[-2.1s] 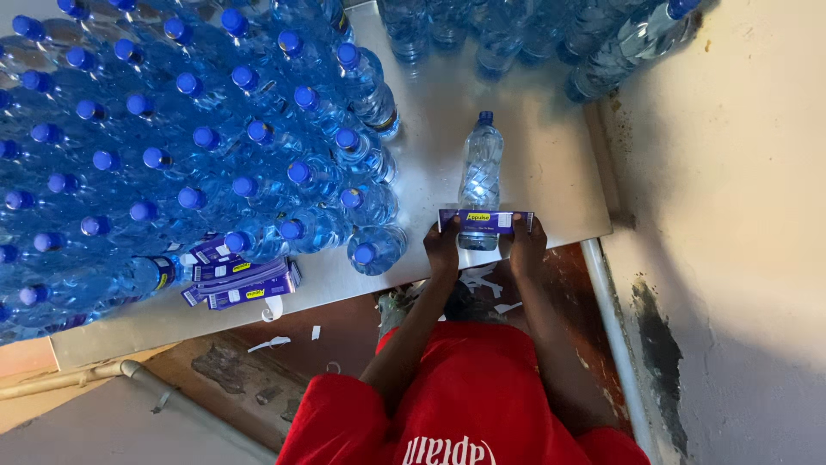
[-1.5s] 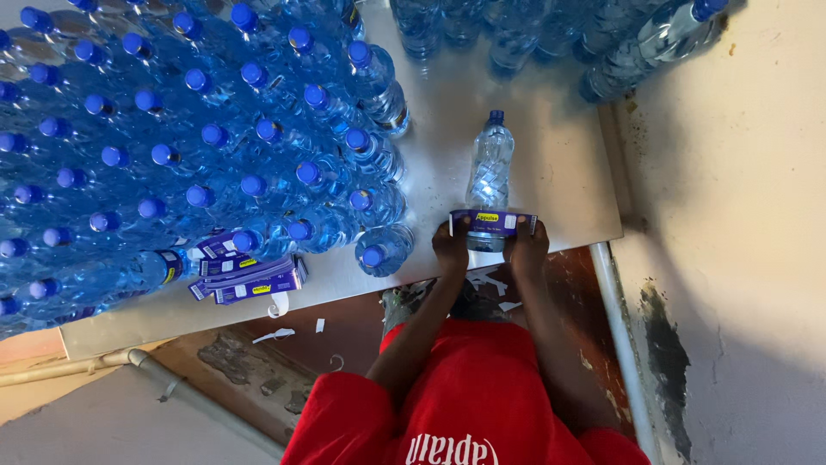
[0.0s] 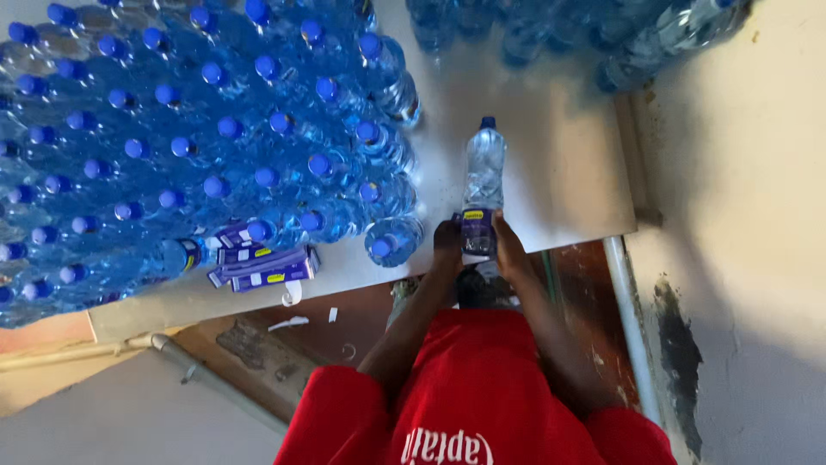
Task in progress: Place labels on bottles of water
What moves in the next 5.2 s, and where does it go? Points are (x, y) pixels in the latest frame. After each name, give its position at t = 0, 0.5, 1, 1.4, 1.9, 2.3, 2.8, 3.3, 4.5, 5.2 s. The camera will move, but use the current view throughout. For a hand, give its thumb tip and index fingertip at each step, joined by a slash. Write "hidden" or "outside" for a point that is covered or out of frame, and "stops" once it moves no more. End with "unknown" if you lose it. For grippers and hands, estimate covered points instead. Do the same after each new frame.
clear water bottle with blue cap: (483, 191) (489, 193) (508, 237) (440, 304) (353, 264) stops
purple label with yellow logo: (476, 225) (475, 232) (476, 274) hidden hidden hidden hidden hidden hidden hidden
purple label with yellow logo: hidden hidden hidden hidden hidden hidden hidden (259, 254) (304, 296) (388, 317)
left hand: (470, 224)/(471, 225) (457, 207)/(454, 217) (482, 238)/(485, 218) (448, 287)/(447, 269) (378, 281)/(352, 240) (276, 261)/(272, 247) (278, 241)/(276, 227) (300, 251)/(292, 235) (290, 290)/(280, 288) (374, 321)/(377, 317)
right hand: (486, 203)/(482, 206) (466, 173)/(512, 172) (488, 235)/(513, 200) (428, 326)/(444, 314) (360, 298)/(381, 247) (383, 310)/(400, 274) (389, 309)/(400, 277) (383, 311)/(388, 285) (315, 306)/(325, 301) (418, 311)/(422, 311)

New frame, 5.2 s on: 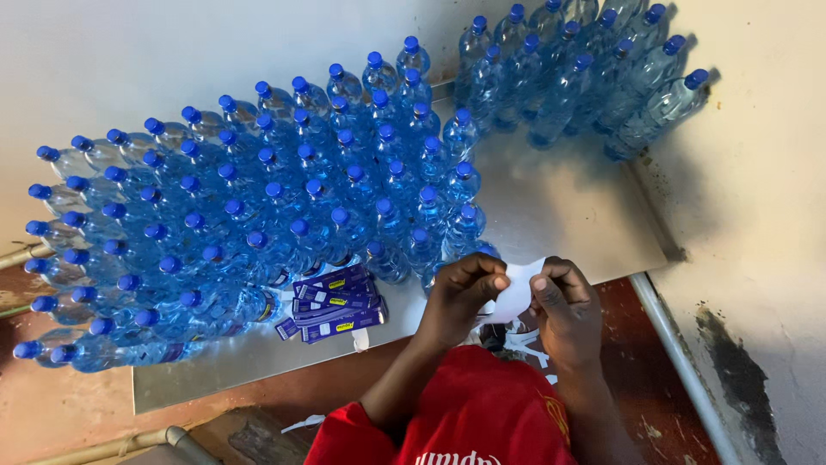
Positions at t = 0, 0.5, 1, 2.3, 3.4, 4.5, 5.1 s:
purple label with yellow logo: (514, 289) (514, 287) (520, 279) (578, 289) (572, 281) (588, 278) (704, 312)
left hand: (509, 285)/(509, 285) (504, 264)/(504, 268) (506, 257)/(506, 260) (574, 284)/(564, 266) (579, 286)/(566, 267) (569, 271)/(567, 273) (541, 356)/(556, 334)
right hand: (538, 282)/(536, 289) (539, 294)/(531, 299) (546, 282)/(529, 287) (604, 313)/(601, 307) (589, 306)/(578, 307) (600, 297)/(602, 298) (782, 325)/(780, 323)

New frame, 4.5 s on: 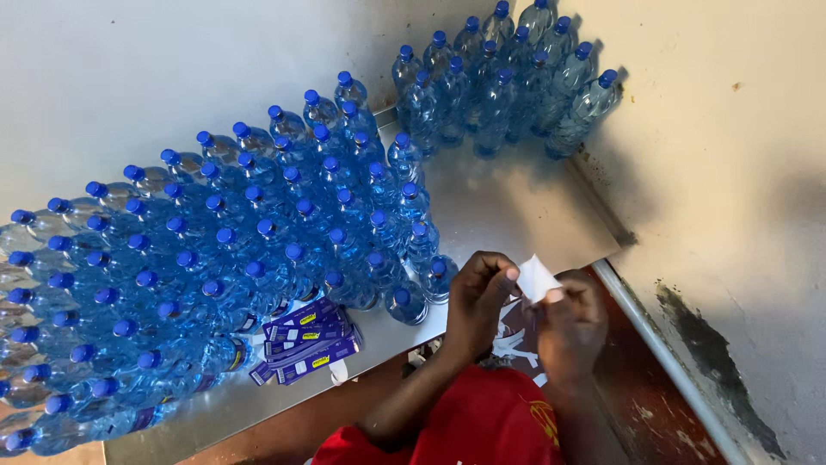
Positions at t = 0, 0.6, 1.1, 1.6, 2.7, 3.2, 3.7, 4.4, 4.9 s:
purple label with yellow logo: (536, 280) (649, 295) (563, 322) (561, 304) (482, 254) (515, 262) (581, 260) (648, 273) (656, 264)
left hand: (515, 277)/(514, 279) (515, 362)/(527, 337) (575, 313)/(572, 316) (565, 316)/(567, 309) (431, 230)/(438, 228) (490, 237)/(496, 236) (585, 294)/(568, 261) (597, 203)/(569, 175) (608, 123)/(583, 97)
right hand: (551, 296)/(554, 297) (709, 299)/(709, 297) (586, 317)/(582, 324) (578, 317)/(572, 304) (563, 327)/(559, 325) (482, 293)/(491, 284) (595, 331)/(596, 287) (678, 279)/(683, 279) (703, 270)/(713, 277)

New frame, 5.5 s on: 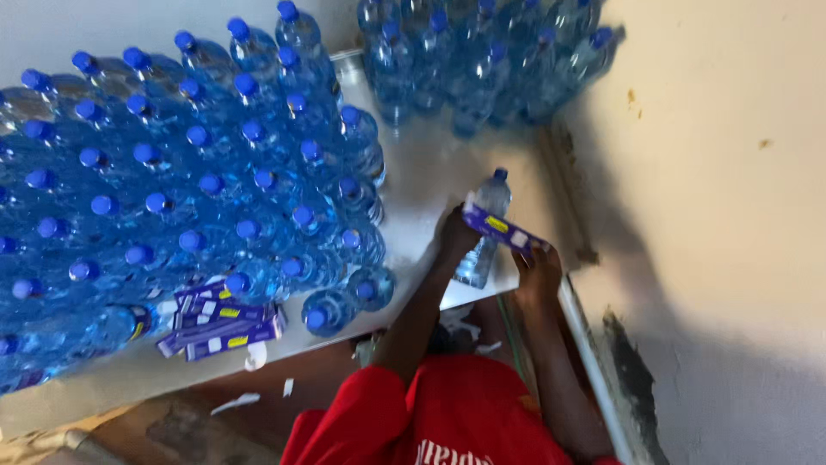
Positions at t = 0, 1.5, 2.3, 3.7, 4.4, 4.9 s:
clear water bottle with blue cap: (481, 230) (479, 221) (461, 229) (498, 272) (406, 360) (308, 325)
purple label with yellow logo: (503, 229) (469, 256) (453, 267) (465, 314) hidden hidden
left hand: (497, 219)/(482, 213) (456, 230)/(452, 238) (441, 250)/(448, 253) (458, 253)/(475, 274) (389, 402)/(378, 342) (325, 338)/(295, 310)
right hand: (535, 237)/(540, 235) (497, 253)/(495, 255) (493, 262)/(487, 252) (479, 272)/(498, 253) (403, 408)/(402, 331) (305, 415)/(311, 351)

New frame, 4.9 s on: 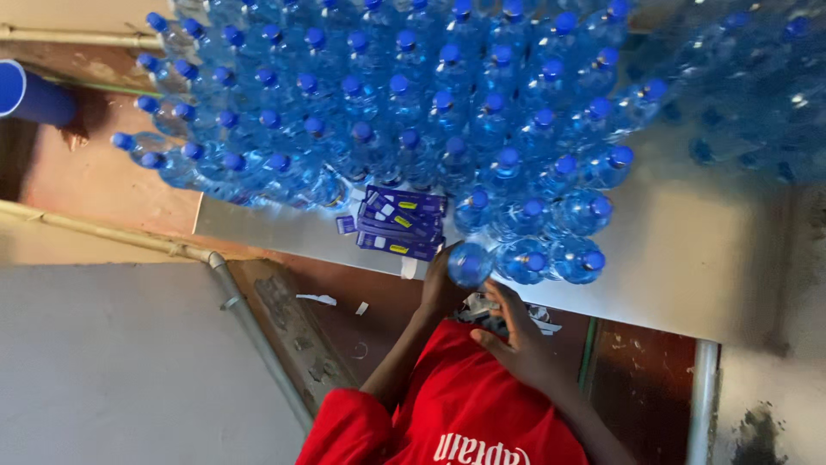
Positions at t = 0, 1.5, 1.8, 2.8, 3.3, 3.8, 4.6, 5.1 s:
clear water bottle with blue cap: (470, 265) hidden (482, 252) stops
purple label with yellow logo: hidden (540, 282) (577, 305) (621, 297) (688, 297) (695, 337) (689, 333) outside
left hand: (484, 283)/(469, 246) (521, 268)/(518, 264) (582, 285)/(588, 284) (614, 266)/(609, 271) (541, 248)/(546, 236) (708, 324)/(692, 321) (710, 336)/(721, 304) (622, 333)/(623, 336)
right hand: (477, 337)/(489, 288) (572, 284)/(562, 284) (596, 302)/(584, 306) (616, 330)/(608, 319) (749, 369)/(812, 358) (710, 369)/(730, 360) (687, 337)/(680, 335) outside

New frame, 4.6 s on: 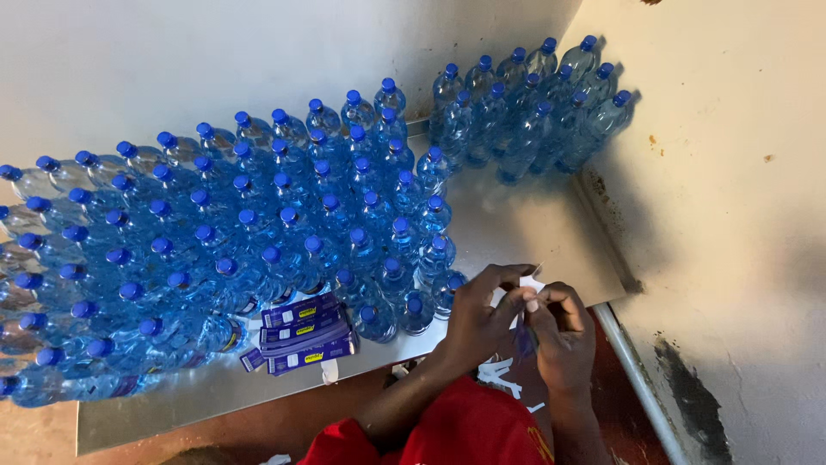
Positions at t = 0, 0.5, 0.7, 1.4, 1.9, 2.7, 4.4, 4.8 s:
clear water bottle with blue cap: (596, 132) (596, 132) (596, 132) (596, 132) (596, 132) (596, 132) (510, 255) (508, 253)
purple label with yellow logo: (528, 304) (654, 285) (686, 287) (554, 328) (551, 324) (564, 272) (524, 243) (514, 286)
white backing paper strip: hidden (539, 315) (522, 372) hidden hidden hidden hidden hidden
left hand: (528, 298)/(528, 272) (511, 332)/(513, 333) (502, 375)/(506, 363) (565, 321)/(562, 323) (556, 317)/(555, 323) (551, 330)/(552, 303) (520, 256)/(506, 246) (496, 270)/(490, 274)
right hand: (536, 308)/(533, 309) (680, 301)/(686, 300) (704, 311)/(709, 312) (575, 322)/(570, 324) (578, 324)/(566, 317) (596, 342)/(584, 323) (543, 256)/(551, 259) (538, 287)/(542, 284)

